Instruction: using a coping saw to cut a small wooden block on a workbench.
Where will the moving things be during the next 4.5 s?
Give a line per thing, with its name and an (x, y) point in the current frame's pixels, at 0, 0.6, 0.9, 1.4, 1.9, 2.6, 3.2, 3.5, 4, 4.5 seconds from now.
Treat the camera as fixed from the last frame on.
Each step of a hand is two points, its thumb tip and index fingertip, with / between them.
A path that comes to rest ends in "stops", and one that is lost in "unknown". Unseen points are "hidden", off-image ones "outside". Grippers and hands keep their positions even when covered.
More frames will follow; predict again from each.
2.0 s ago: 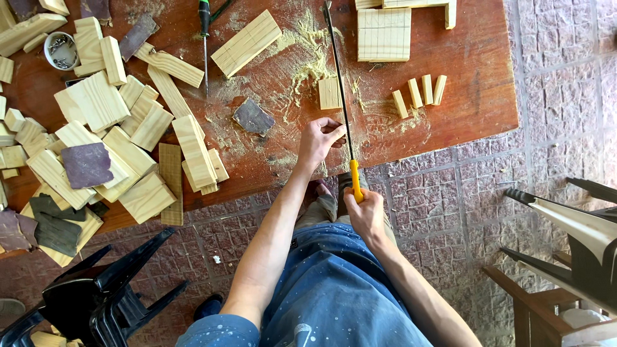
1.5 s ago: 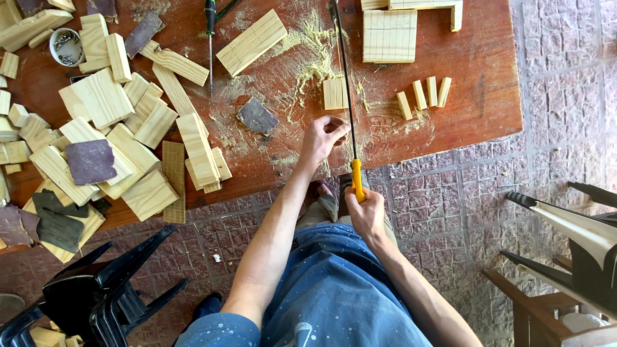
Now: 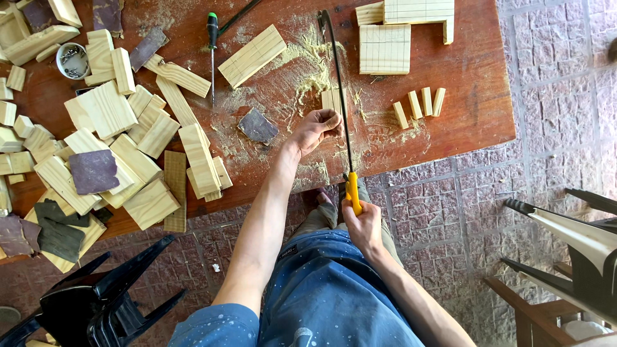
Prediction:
coping saw with yellow handle and black frame: (344, 112) (358, 107) (357, 102) (352, 104) (352, 110) (354, 133) (357, 133) (360, 138) (360, 93) (349, 79)
left hand: (338, 117)/(343, 118) (319, 94)/(317, 90) (328, 77)/(328, 79) (332, 76)/(331, 84) (332, 84)/(330, 89) (330, 82)/(329, 87) (328, 77)/(326, 85) (327, 78)/(326, 87) (330, 84)/(327, 92) (326, 87)/(327, 96)
right hand: (345, 203)/(346, 220) (348, 189)/(345, 205) (347, 181)/(346, 196) (348, 185)/(347, 198) (348, 188)/(349, 200) (353, 209)/(357, 225) (362, 207)/(363, 223) (366, 212)/(365, 228) (361, 173)/(360, 186) (351, 156)/(351, 174)

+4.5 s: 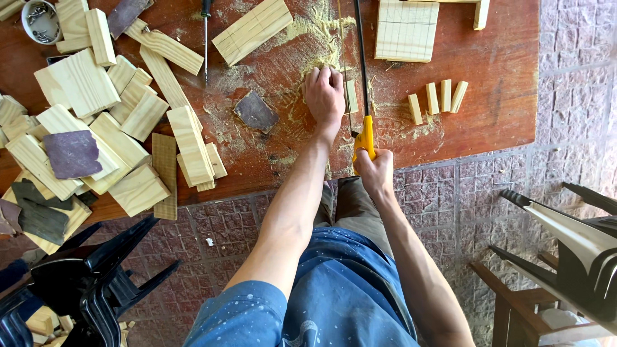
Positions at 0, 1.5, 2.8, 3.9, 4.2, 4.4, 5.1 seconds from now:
coping saw with yellow handle and black frame: (362, 63) (374, 109) (366, 112) (364, 71) (365, 69) (370, 119) (364, 82)
right hand: (357, 151)/(356, 170) (366, 193)/(364, 206) (362, 193)/(359, 209) (360, 159)/(361, 177) (360, 161)/(363, 176) (366, 192)/(366, 208) (362, 167)/(362, 184)

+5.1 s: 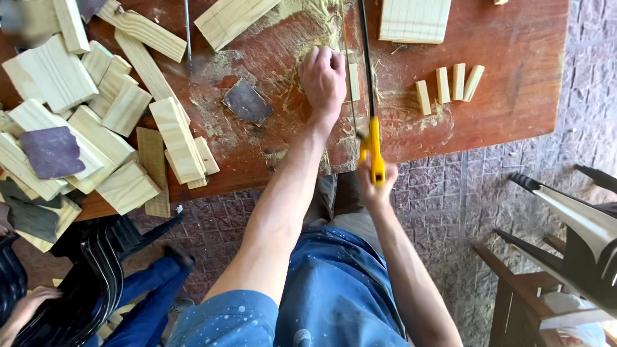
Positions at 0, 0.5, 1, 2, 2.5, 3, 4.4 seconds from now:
coping saw with yellow handle and black frame: (368, 69) (380, 118) (369, 115) (371, 80) (373, 111) (377, 126) (373, 55)
left hand: (339, 52)/(337, 62) (341, 54)/(340, 63) (340, 52)/(337, 60) (336, 45)/(337, 48) (336, 39)/(339, 44) (340, 33)/(335, 28) (339, 42)/(338, 47)
right hand: (365, 164)/(365, 181) (372, 198)/(371, 211) (367, 199)/(364, 207) (363, 169)/(374, 178) (371, 201)/(367, 212) (377, 219)/(378, 227) (366, 145)/(361, 154)

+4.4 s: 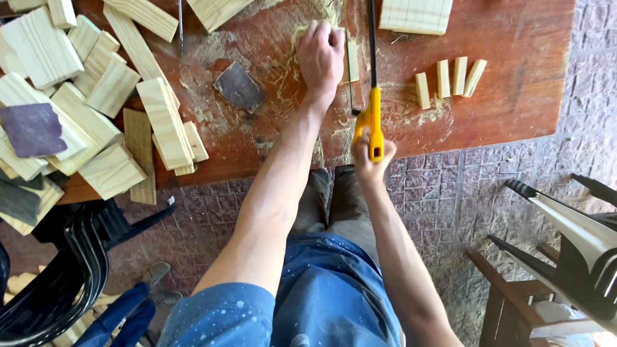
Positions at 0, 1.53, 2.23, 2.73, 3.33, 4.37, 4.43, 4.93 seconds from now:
coping saw with yellow handle and black frame: (372, 40) (374, 67) (369, 94) (376, 94) (377, 40) (377, 87) (374, 59) (362, 81)
right hand: (361, 136)/(356, 145) (374, 169)/(376, 173) (356, 178)/(352, 194) (364, 180)/(364, 194) (360, 135)/(356, 152) (360, 169)/(364, 189) (362, 149)/(364, 168) (352, 177)/(353, 190)

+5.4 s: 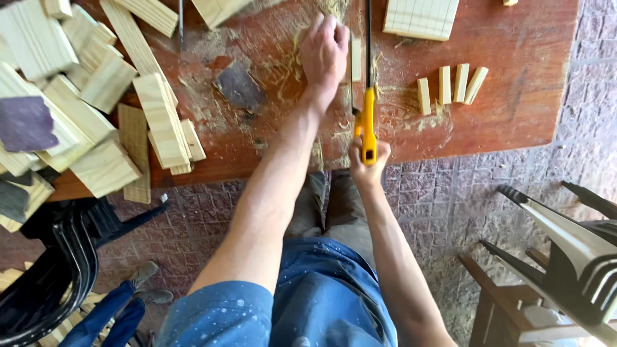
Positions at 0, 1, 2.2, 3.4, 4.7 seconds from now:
coping saw with yellow handle and black frame: (368, 40) (373, 91) (383, 89) (382, 91) (389, 49)
left hand: (340, 24)/(340, 34) (342, 28)/(342, 36) (347, 24)/(345, 31) (347, 23)/(346, 33) (355, 23)/(352, 30)
right hand: (354, 140)/(350, 151) (357, 188)/(357, 201) (377, 179)/(378, 186) (363, 179)/(361, 189) (366, 141)/(367, 160)

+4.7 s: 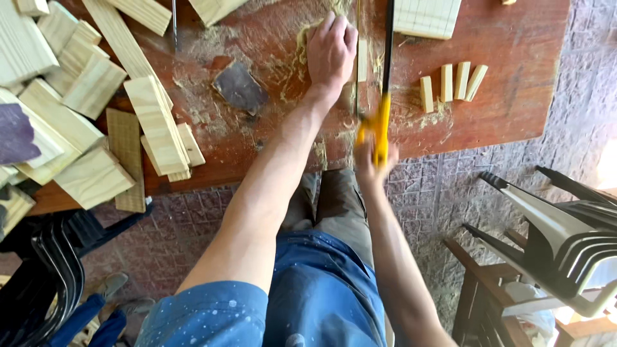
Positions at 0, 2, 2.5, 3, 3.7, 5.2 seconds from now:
coping saw with yellow handle and black frame: (389, 46) (377, 79) (375, 81) (375, 63) (375, 51) (381, 81)
left hand: (353, 19)/(350, 26) (338, 14)/(338, 24) (340, 16)/(338, 23) (344, 17)/(341, 20) (337, 8)/(336, 18) (339, 1)/(338, 12)
right hand: (366, 140)/(368, 159) (376, 177)/(369, 181) (362, 175)/(359, 187) (370, 161)/(372, 172) (364, 155)/(360, 169) (364, 174)/(363, 186)

